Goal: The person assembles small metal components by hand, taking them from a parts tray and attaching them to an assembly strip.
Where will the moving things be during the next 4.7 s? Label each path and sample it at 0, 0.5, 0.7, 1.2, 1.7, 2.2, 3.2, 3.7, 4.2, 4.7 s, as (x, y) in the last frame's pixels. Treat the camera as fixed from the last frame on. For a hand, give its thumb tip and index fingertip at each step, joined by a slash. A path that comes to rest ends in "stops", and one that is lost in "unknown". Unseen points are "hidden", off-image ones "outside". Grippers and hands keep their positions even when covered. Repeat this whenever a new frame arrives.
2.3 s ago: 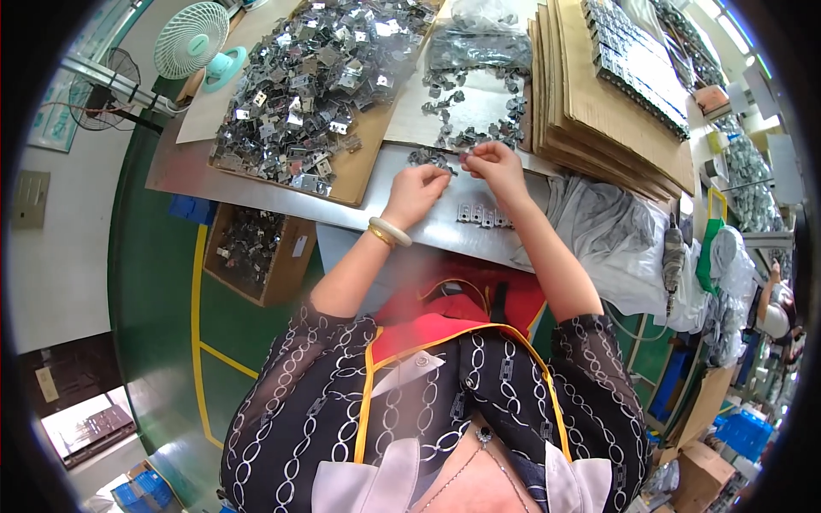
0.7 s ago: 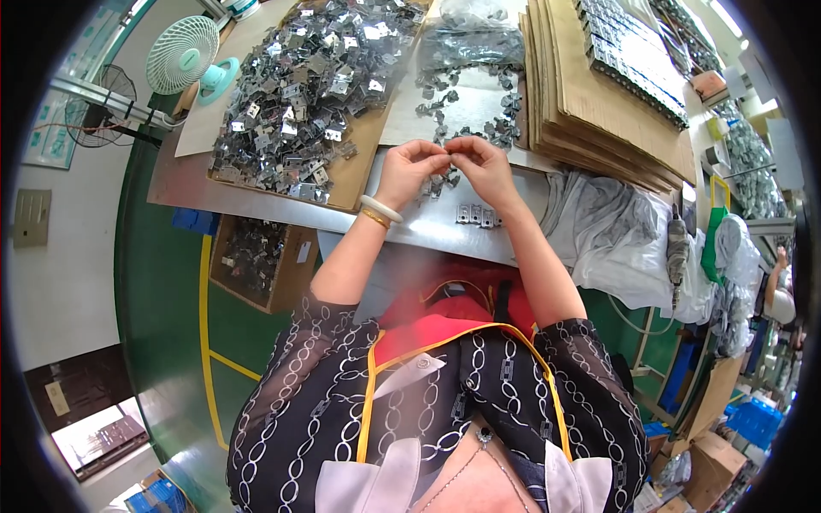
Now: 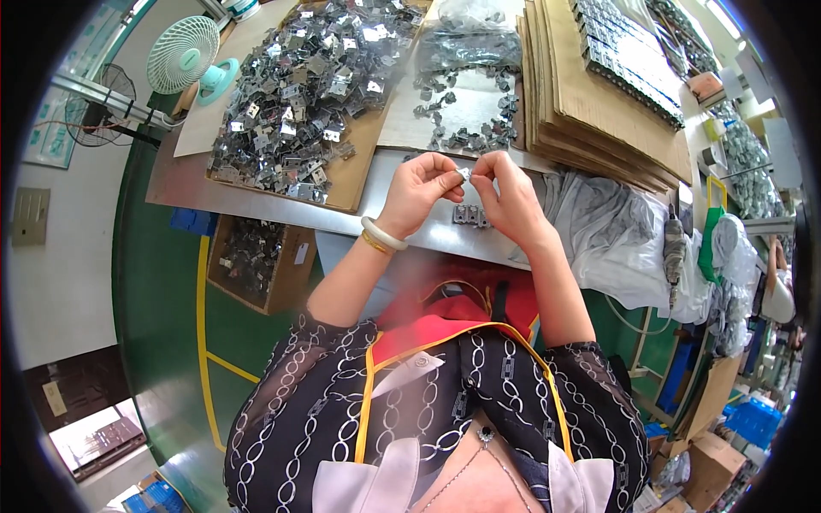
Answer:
small metal clip: (464, 174) (470, 187) (468, 189) (480, 193) (484, 193) (484, 190) (471, 191) hidden hidden hidden
square metal hinge plate: hidden hidden hidden (355, 143) (434, 171) (450, 186) (465, 185) (465, 213) (464, 239) (458, 251)
left hand: (457, 174)/(458, 171) (464, 191)/(467, 186) (456, 199)/(462, 188) (352, 144)/(347, 139) (420, 150)/(440, 157) (449, 199)/(454, 175) (458, 201)/(459, 187) (460, 210)/(462, 201) (449, 253)/(457, 241) (441, 263)/(452, 252)
right hand: (472, 180)/(478, 172) (477, 191)/(479, 176) (470, 194)/(474, 181) (487, 193)/(503, 179) (488, 194)/(505, 180) (488, 190)/(506, 178) (471, 192)/(484, 183) (477, 196)/(485, 174) (459, 245)/(461, 229) (456, 256)/(455, 242)

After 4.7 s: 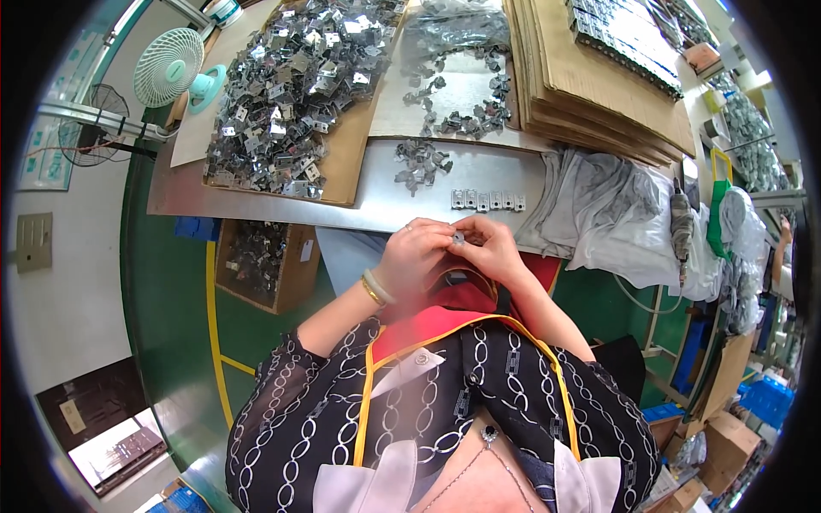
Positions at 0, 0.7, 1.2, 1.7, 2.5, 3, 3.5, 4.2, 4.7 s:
square metal hinge plate: (458, 237) (448, 211) (463, 214) (473, 221) (478, 208) hidden hidden hidden hidden
small metal clip: hidden hidden hidden hidden hidden hidden hidden (448, 159) (462, 181)
row of assembled metal hinges: (488, 201) (488, 201) (488, 201) (488, 201) (488, 201) (488, 201) (479, 198) (464, 201) (464, 201)
left hand: (440, 251)/(451, 239) (444, 223)/(443, 200) (457, 229)/(458, 203) (458, 226)/(469, 208) (465, 221)/(469, 198) (434, 205)/(428, 190) (468, 209)/(464, 184) (440, 173)/(440, 169) (452, 187)/(455, 177)
right hand: (456, 242)/(455, 228) (507, 214)/(507, 185) (471, 245)/(490, 194) (470, 233)/(488, 209) (482, 226)/(517, 183) (524, 214)/(533, 187) (496, 211)/(502, 183) (452, 162)/(465, 156) (468, 186)/(476, 165)

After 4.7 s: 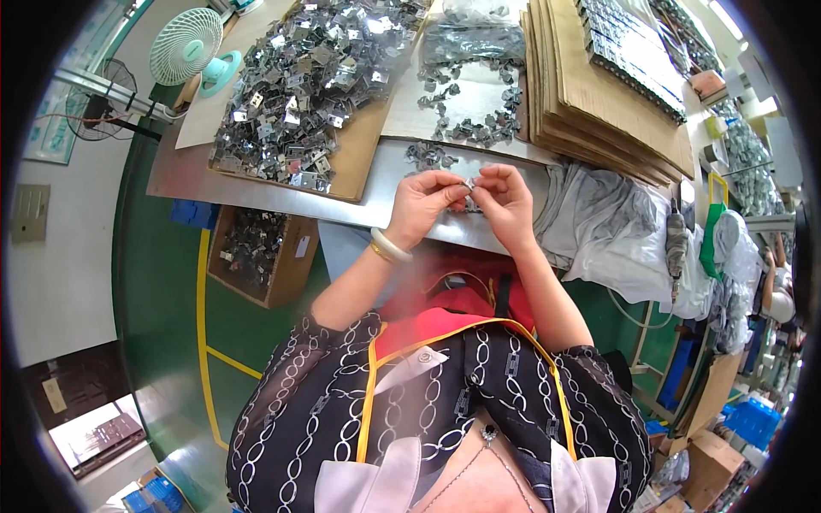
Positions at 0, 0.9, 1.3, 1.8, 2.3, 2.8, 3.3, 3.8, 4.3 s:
small metal clip: (470, 186) (473, 198) (483, 194) (487, 195) (481, 188) (475, 174) (480, 173) (489, 177) (486, 182)
square metal hinge plate: hidden hidden hidden (337, 117) (402, 130) (460, 174) (472, 172) (465, 186) (473, 190)
left hand: (460, 190)/(463, 181) (465, 201)/(469, 195) (414, 155)/(415, 143) (336, 116)/(331, 108) (400, 136)/(394, 121) (454, 186)/(456, 163) (463, 191)/(466, 173) (461, 195)/(461, 175) (475, 197)/(477, 185)
right hand: (475, 191)/(484, 172) (478, 196)/(485, 183) (487, 198)/(501, 183) (492, 199)/(508, 186) (486, 188)/(503, 178) (484, 176)/(506, 173) (481, 178)/(497, 179) (491, 181)/(507, 182) (488, 188)/(503, 177)

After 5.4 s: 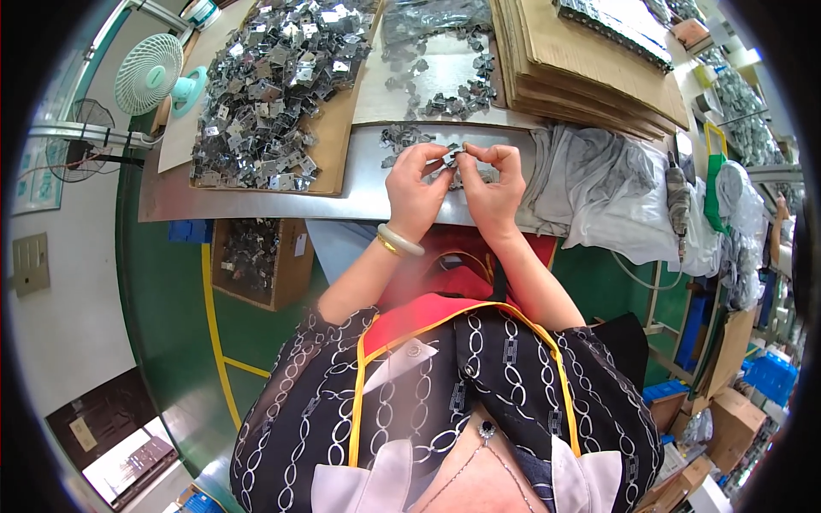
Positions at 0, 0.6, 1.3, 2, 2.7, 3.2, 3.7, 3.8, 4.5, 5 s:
square metal hinge plate: (450, 156) (455, 148) (455, 164) (459, 219) (443, 219) hidden hidden hidden hidden hidden
small metal clip: hidden hidden hidden hidden hidden hidden hidden (425, 129) (434, 148) (440, 152)
left hand: (451, 170)/(445, 152) (453, 168)/(447, 153) (449, 182)/(448, 170) (445, 233)/(453, 221) (431, 228)/(439, 217) (432, 187)/(425, 177) (418, 165)/(415, 153) (419, 155)/(414, 143) (421, 157)/(421, 143) (429, 159)/(426, 149)
right hand: (467, 155)/(485, 156) (460, 160)/(473, 155) (462, 169)/(470, 157) (455, 227)/(456, 207) (454, 227)/(450, 195) (423, 150)/(424, 138) (430, 139)/(428, 133) (434, 137)/(434, 130) (443, 152)/(443, 140) (452, 155)/(459, 151)

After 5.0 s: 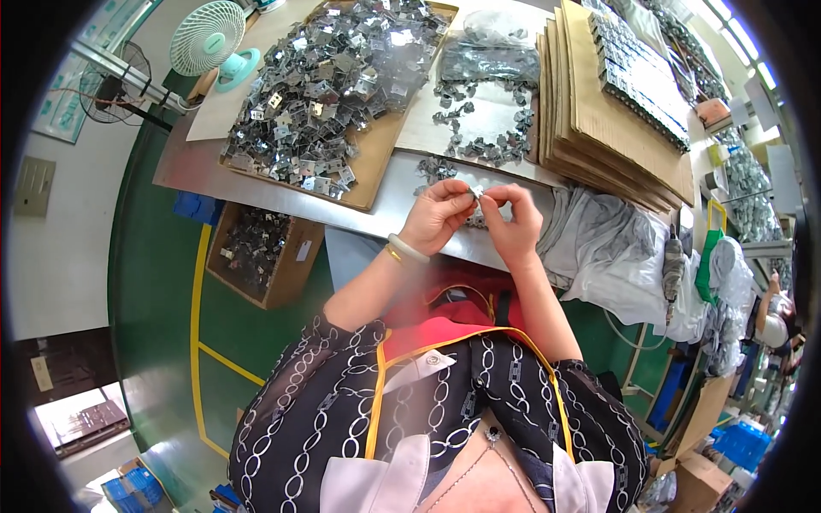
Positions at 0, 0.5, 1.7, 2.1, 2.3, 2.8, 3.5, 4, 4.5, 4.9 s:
small metal clip: (476, 192) (486, 189) (490, 202) (499, 203) (495, 196) (491, 191) hidden hidden hidden hidden
square metal hinge plate: hidden hidden hidden (377, 138) (410, 144) (479, 194) (490, 194) (487, 199) (487, 230) (468, 263)
left hand: (464, 196)/(463, 186) (472, 195)/(474, 186) (374, 122)/(351, 121) (381, 142)/(370, 134) (412, 156)/(402, 141) (475, 206)/(475, 185) (479, 211)/(482, 193) (477, 215)/(479, 203) (476, 242)/(484, 233) (453, 275)/(464, 262)
right hand: (486, 197)/(494, 195) (486, 202)/(494, 194) (495, 204)/(511, 195) (504, 204)/(521, 194) (501, 197)/(518, 186) (493, 193)/(516, 187) (491, 199)/(507, 188) (491, 203)/(504, 185) (480, 237)/(485, 220) (462, 274)/(462, 248)

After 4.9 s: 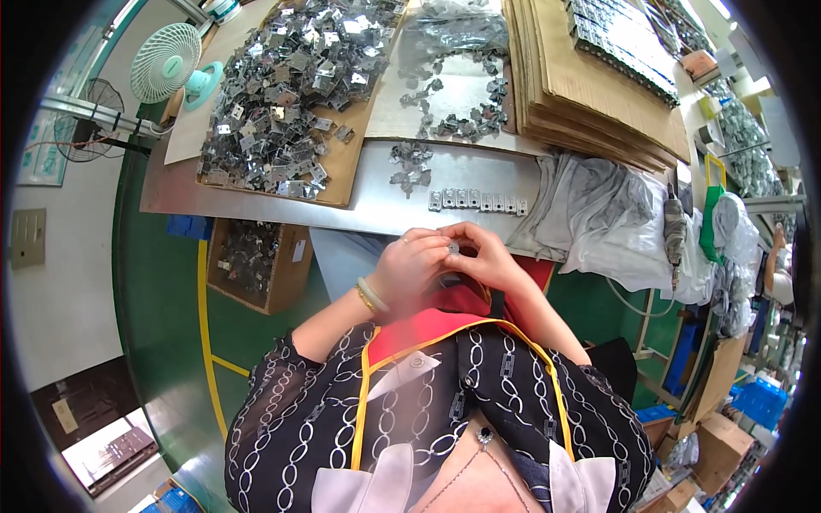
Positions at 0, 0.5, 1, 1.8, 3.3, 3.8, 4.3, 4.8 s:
square metal hinge plate: (453, 248) (427, 199) hidden hidden hidden hidden hidden hidden
small metal clip: hidden hidden (432, 162) (454, 171) (458, 194) (458, 198) (449, 195) (465, 197)
square metal hinge plate: hidden hidden hidden hidden hidden hidden (430, 155) (459, 191)
row of assembled metal hinges: (478, 201) (478, 200) (452, 199) (456, 195) hidden hidden hidden hidden
left hand: (439, 262)/(447, 248) (427, 207)/(420, 187) (434, 216)/(432, 187) (448, 180)/(446, 173) (362, 138)/(350, 127) (356, 148)/(351, 143) (432, 157)/(423, 149) (453, 205)/(462, 182)
right hand: (449, 259)/(446, 232) (526, 195)/(532, 184) (435, 167)/(438, 155) (461, 178)/(464, 164) (461, 203)/(465, 182) (460, 209)/(464, 187) (450, 208)/(450, 182) (468, 215)/(462, 189)

